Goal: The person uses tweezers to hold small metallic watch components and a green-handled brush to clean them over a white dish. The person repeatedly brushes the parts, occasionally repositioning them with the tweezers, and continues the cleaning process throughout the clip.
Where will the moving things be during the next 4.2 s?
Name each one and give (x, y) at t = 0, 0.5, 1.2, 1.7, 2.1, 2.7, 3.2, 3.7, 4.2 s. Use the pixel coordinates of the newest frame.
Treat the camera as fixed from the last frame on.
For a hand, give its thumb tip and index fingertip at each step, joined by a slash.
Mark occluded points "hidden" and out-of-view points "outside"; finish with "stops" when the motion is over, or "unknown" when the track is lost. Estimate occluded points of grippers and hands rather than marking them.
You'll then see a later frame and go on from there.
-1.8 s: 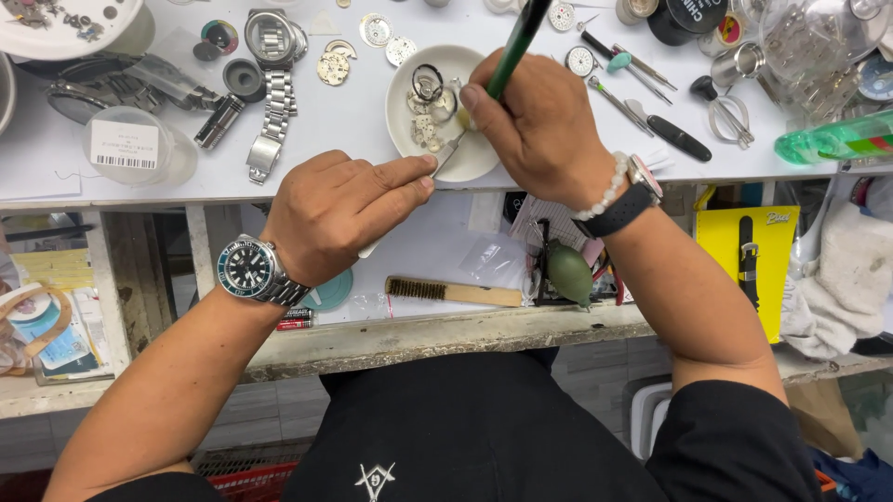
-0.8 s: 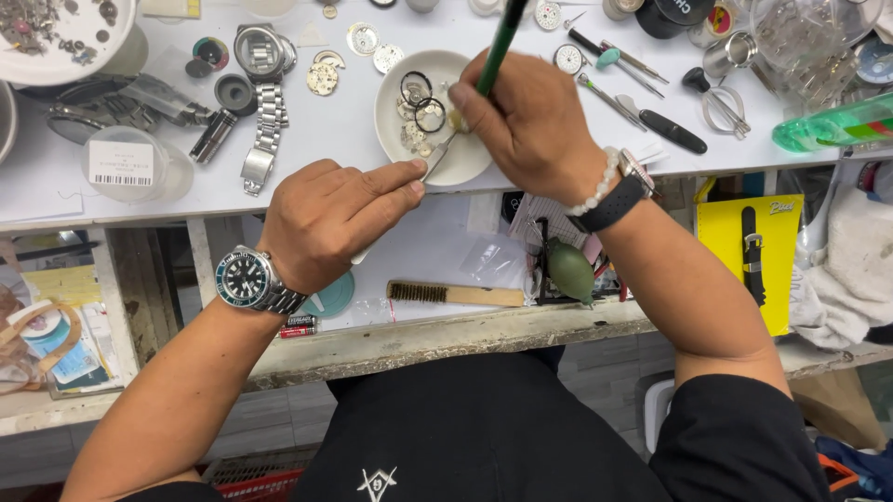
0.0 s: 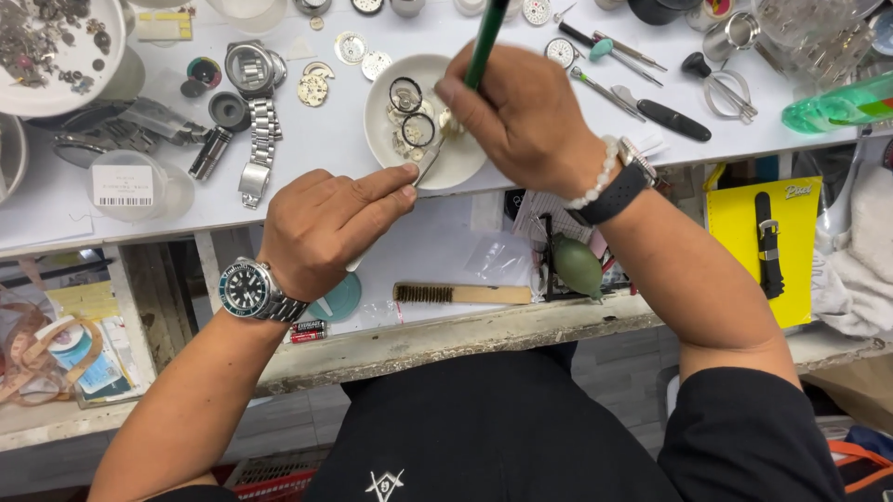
green-handled brush: (483, 49) (488, 51) (479, 54) (480, 57) (481, 46) (585, 54) (560, 90) (587, 91) (594, 95)
metal tweezers: (400, 199) (401, 200) (402, 200) (400, 200) (401, 200) (401, 193) (334, 174) (353, 153) (338, 137)
round silver watch movement plate: (449, 123) (450, 121) (448, 125) (447, 125) (453, 120) (456, 114) (442, 102) stops
black plastic ring: (419, 130) (419, 130) (419, 130) (419, 130) (419, 130) (419, 130) (419, 130) (430, 131) (436, 94)
left hand: (398, 191)/(408, 188) (397, 190)/(409, 187) (396, 193)/(411, 186) (398, 191)/(411, 185) (394, 190)/(409, 187) (399, 184)/(410, 179) (360, 172)/(343, 149) (376, 156)/(368, 133) (377, 133)/(366, 105)
right hand: (442, 85)/(451, 93) (449, 84)/(461, 91) (441, 96)/(454, 102) (442, 94)/(454, 103) (441, 76)/(453, 88) (520, 64)/(513, 74) (492, 89)/(493, 93) (516, 87)/(516, 94) (525, 92)/(522, 91)

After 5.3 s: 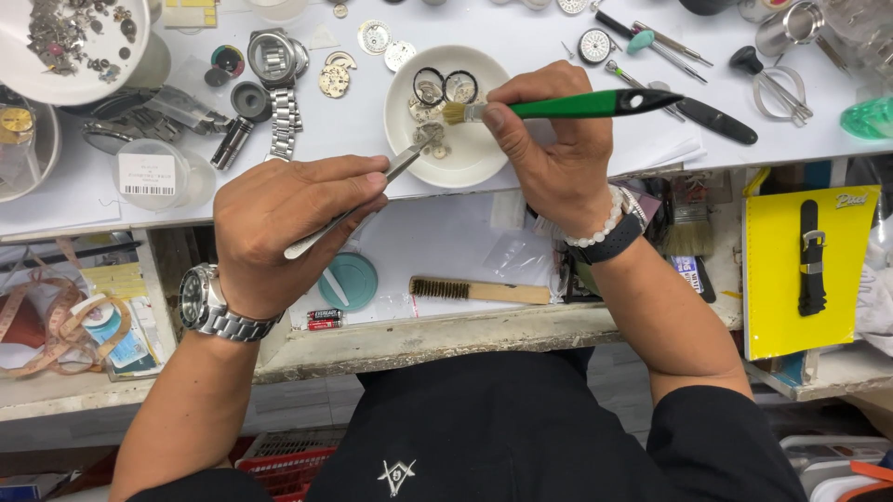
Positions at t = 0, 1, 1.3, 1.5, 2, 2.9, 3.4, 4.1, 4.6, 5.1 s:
green-handled brush: (565, 106) (626, 91) (620, 97) (617, 98) (615, 97) (537, 154) (556, 106) (522, 86) (524, 87) (528, 72)
metal tweezers: (360, 195) (368, 157) (370, 152) (366, 152) (378, 164) (290, 149) (386, 151) (382, 153) stops
small silver watch bridge: (428, 135) (460, 135) (460, 135) (460, 135) (460, 135) (411, 115) (462, 140) hidden hidden hidden
left hand: (379, 194)/(382, 186) (394, 166)/(378, 135) (393, 158)/(380, 133) (392, 153)/(377, 134) (408, 170)/(388, 145) (320, 142)/(300, 126) (415, 149)/(402, 141) (408, 152)/(394, 144) (409, 151)/(396, 143) (404, 144)/(394, 138)
right hand: (490, 107)/(494, 104) (558, 79)/(555, 89) (551, 84)/(549, 92) (548, 88)/(546, 96) (548, 86)/(546, 94) (470, 140)/(474, 144) (488, 112)/(492, 112) (471, 108)/(481, 108) (468, 107)/(472, 119) (472, 105)/(480, 106)

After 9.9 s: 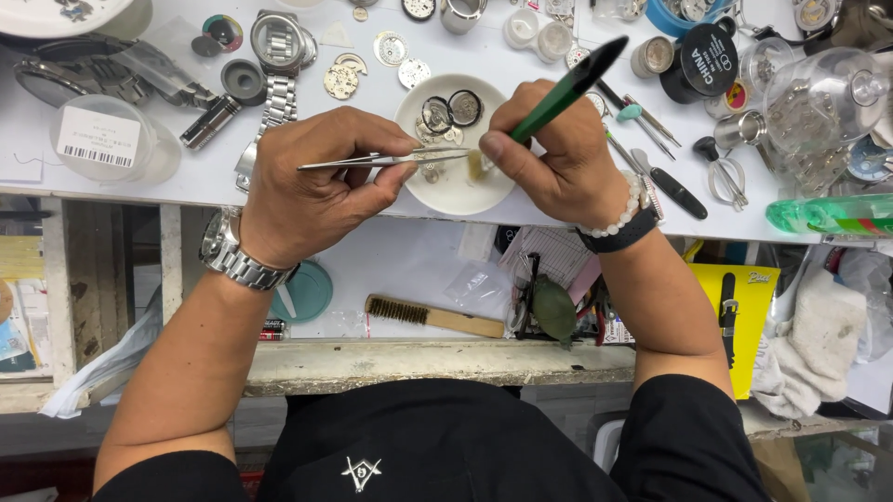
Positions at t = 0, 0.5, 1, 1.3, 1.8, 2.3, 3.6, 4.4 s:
green-handled brush: (550, 106) (552, 104) (552, 105) (558, 103) (558, 98) (605, 79) (571, 107) (583, 105)
right hand: (489, 134)/(493, 141) (490, 135)/(497, 143) (490, 136)/(496, 142) (494, 120)/(494, 126) (497, 115)/(500, 120) (533, 92)/(532, 100) (508, 117)/(516, 129) (521, 110)/(521, 117)

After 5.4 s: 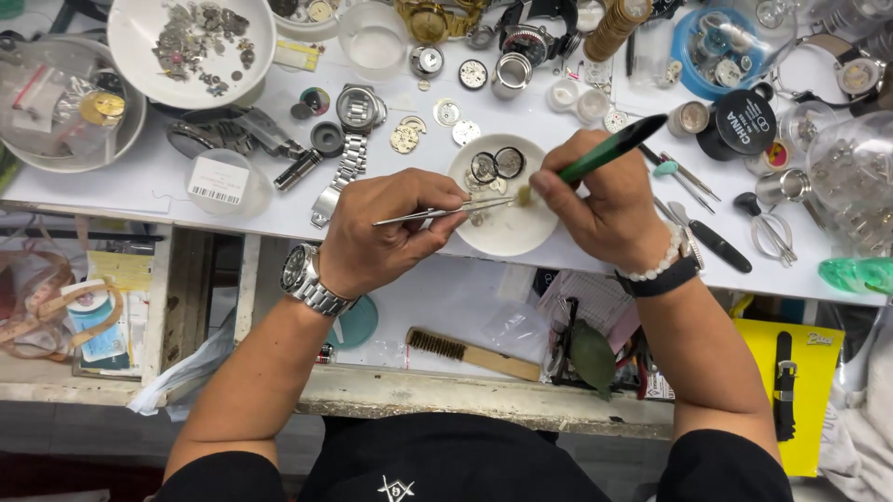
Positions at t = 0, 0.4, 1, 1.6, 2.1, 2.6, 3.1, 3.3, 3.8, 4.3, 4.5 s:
green-handled brush: (592, 159) (594, 159) (689, 149) (598, 167) (593, 165) (595, 161) (598, 156) (596, 158) (596, 162) (586, 164) (583, 167)
right hand: (536, 173)/(536, 175) (538, 162)/(540, 167) (613, 150)/(601, 160) (539, 179)/(530, 189) (533, 189)/(533, 193) (531, 184)/(530, 193) (541, 165)/(540, 171) (536, 171)/(531, 180) (534, 177)/(529, 187) (527, 190)/(529, 192) (531, 187)/(534, 190)

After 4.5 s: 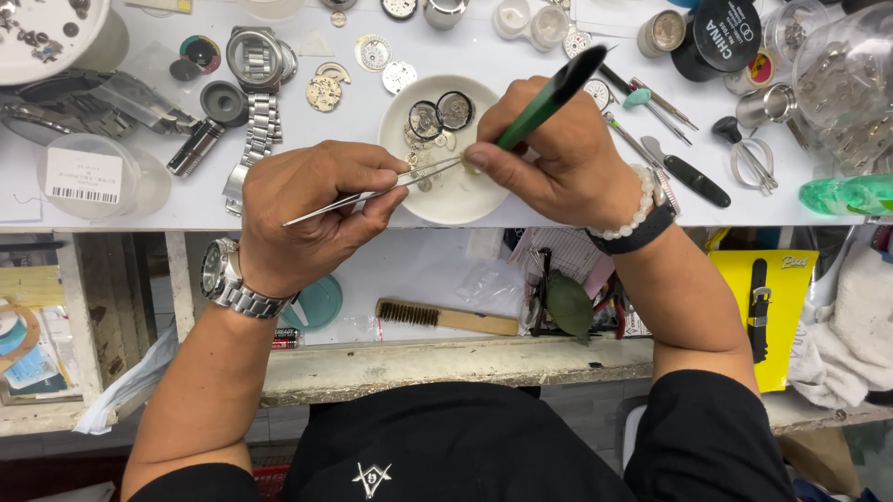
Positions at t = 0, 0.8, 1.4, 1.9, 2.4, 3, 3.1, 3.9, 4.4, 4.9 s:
green-handled brush: (537, 110) (639, 83) (556, 94) (550, 103) (575, 104) (632, 89) (618, 94) (552, 95) (578, 83) (558, 84)
metal tweezers: (371, 192) (370, 196) (376, 193) (373, 195) (375, 197) (375, 195) (375, 194) (376, 192) (380, 192) (407, 242)
left hand: (403, 187)/(383, 179) (404, 190)/(385, 178) (405, 188)/(387, 180) (405, 188)/(387, 179) (407, 195)/(392, 180) (405, 191)/(390, 179) (405, 191)/(390, 179) (405, 189)/(387, 178) (410, 190)/(392, 176) (408, 243)/(417, 235)
right hand: (479, 141)/(483, 143) (545, 102)/(539, 110) (490, 114)/(497, 119) (478, 137)/(479, 148) (497, 129)/(500, 135) (535, 105)/(536, 113) (528, 106)/(531, 117) (488, 113)/(492, 121) (503, 109)/(509, 120) (505, 108)/(500, 108)

